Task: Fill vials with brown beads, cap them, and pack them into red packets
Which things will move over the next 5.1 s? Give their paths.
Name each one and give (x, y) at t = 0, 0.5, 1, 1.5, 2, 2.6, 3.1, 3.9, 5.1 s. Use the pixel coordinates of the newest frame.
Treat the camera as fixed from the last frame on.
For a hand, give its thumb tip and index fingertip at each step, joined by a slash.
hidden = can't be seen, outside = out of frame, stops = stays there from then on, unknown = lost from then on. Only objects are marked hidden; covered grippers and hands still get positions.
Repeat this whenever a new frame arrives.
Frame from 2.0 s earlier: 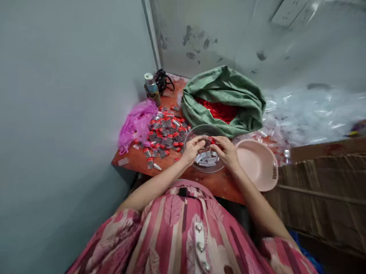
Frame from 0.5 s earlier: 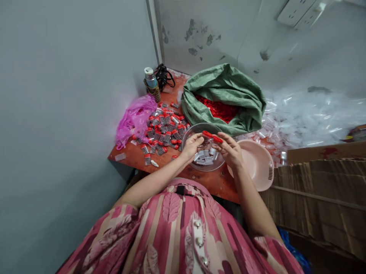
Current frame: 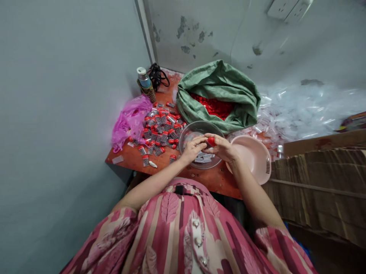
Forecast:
clear bead vial: (208, 144) (206, 142) (192, 131) hidden hidden hidden hidden hidden hidden
red plastic cap: (211, 141) (208, 140) (194, 127) hidden hidden hidden hidden hidden hidden
clear bead vial: hidden hidden hidden hidden hidden hidden hidden (189, 154) (198, 139)
left hand: (206, 144)/(209, 140) (204, 140)/(207, 137) (190, 129)/(190, 126) (183, 144)/(181, 138) (198, 147)/(197, 143) (195, 145)/(195, 142) (211, 164)/(212, 161) (179, 154)/(182, 150) (198, 140)/(200, 138)
right hand: (215, 140)/(207, 136) (209, 137)/(206, 136) (210, 130)/(202, 135) (195, 146)/(194, 143) (203, 141)/(199, 140) (199, 149)/(198, 143) (208, 147)/(207, 141) (192, 158)/(188, 155) (222, 115)/(220, 115)

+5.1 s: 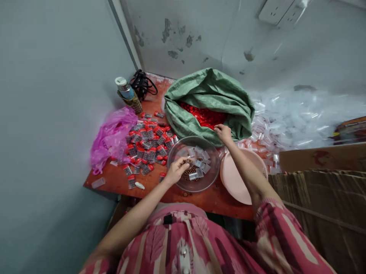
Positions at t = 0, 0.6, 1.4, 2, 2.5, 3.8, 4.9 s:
clear bead vial: (188, 161) (183, 157) (189, 155) (182, 169) (183, 172) (179, 155) hidden
red plastic cap: hidden hidden (194, 149) (186, 163) (188, 167) (180, 148) hidden
left hand: (188, 164)/(191, 159) (179, 163)/(181, 159) (190, 154)/(191, 148) (183, 171)/(187, 164) (186, 175)/(190, 170) (180, 153)/(180, 151) (186, 164)/(185, 161)
right hand: (215, 129)/(213, 128) (202, 116)/(203, 114) (197, 156)/(193, 150) (188, 173)/(188, 162) (190, 176)/(189, 167) (189, 164)/(197, 142) (194, 167)/(190, 159)

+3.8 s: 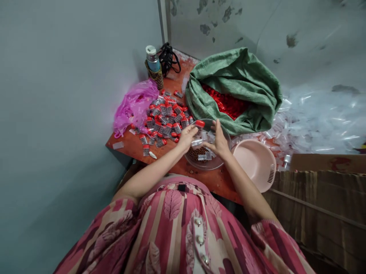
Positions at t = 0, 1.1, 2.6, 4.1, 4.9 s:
clear bead vial: hidden hidden (197, 146) (205, 131) (200, 124)
left hand: (199, 127)/(198, 126) (199, 142)/(198, 139) unknown
right hand: (205, 140)/(217, 120) (205, 147)/(203, 139) (197, 149)/(195, 142) (217, 133)/(216, 130) (226, 99)/(225, 98)

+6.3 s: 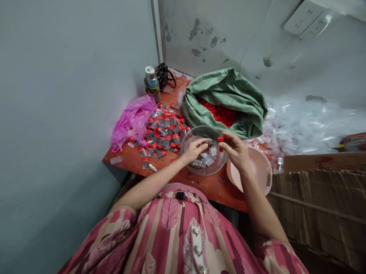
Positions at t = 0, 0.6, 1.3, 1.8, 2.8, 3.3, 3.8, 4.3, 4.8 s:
red plastic cap: (221, 143) (215, 149) (213, 146) (211, 144) hidden hidden hidden hidden hidden
clear bead vial: hidden hidden hidden hidden hidden (191, 156) (196, 151) (203, 147) (207, 144)
left hand: (209, 145)/(211, 141) (211, 150)/(214, 148) (207, 148)/(210, 145) (207, 146)/(211, 142) (191, 161)/(182, 149) unknown
right hand: (219, 144)/(220, 135) (214, 151)/(212, 147) (220, 145)/(214, 141) (212, 142)/(206, 143) (198, 146)/(198, 142) (193, 155)/(189, 155) (196, 155)/(192, 148) (204, 151)/(203, 143) (209, 147)/(205, 140)

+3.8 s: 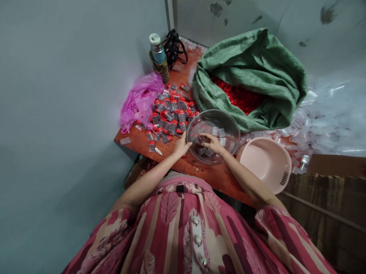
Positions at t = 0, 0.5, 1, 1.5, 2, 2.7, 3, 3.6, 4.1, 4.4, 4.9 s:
clear bead vial: (202, 139) (210, 136) (214, 133) (209, 123) (209, 117) (214, 132) (216, 134) (213, 137) (215, 138) (212, 133) (213, 134)
red plastic cap: hidden hidden hidden hidden (242, 92) (220, 127) (226, 130) (219, 135) (220, 138) (216, 127) (215, 128)
left hand: (191, 142)/(189, 129) (210, 140)/(211, 133) (214, 137)/(212, 131) (211, 124)/(210, 122) (201, 109)/(213, 114) (216, 136)/(220, 130) (216, 137)/(223, 133) (216, 141)/(222, 138) (217, 141)/(221, 137) (213, 132)/(214, 128) (215, 132)/(214, 131)
right hand: (201, 143)/(198, 135) (210, 140)/(211, 131) (216, 136)/(213, 128) (233, 94)/(233, 94) (238, 98)/(240, 96) (225, 136)/(222, 128) (228, 139)/(227, 131) (221, 143)/(221, 140) (221, 143)/(212, 127) (211, 144)/(219, 120) (209, 142)/(217, 122)

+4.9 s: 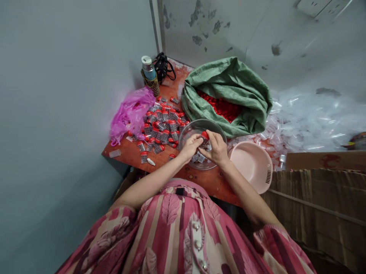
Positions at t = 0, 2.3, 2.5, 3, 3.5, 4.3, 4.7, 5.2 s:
clear bead vial: hidden (189, 147) (194, 143) (201, 138) (205, 138) (197, 132) (207, 131) (209, 138)
red plastic cap: hidden hidden hidden hidden hidden (224, 107) (232, 115) (227, 132)
left hand: (204, 139)/(204, 137) (181, 147)/(180, 137) (188, 148)/(188, 137) (199, 141)/(201, 135) (202, 140)/(206, 135) (195, 131)/(195, 129) (208, 132)/(208, 128) (210, 140)/(212, 136)
right hand: (200, 148)/(206, 130) (191, 147)/(189, 144) (195, 145)/(193, 141) (208, 140)/(203, 136) (223, 124)/(220, 122) (223, 111)/(223, 109) (235, 116)/(232, 114) (223, 137)/(225, 129)

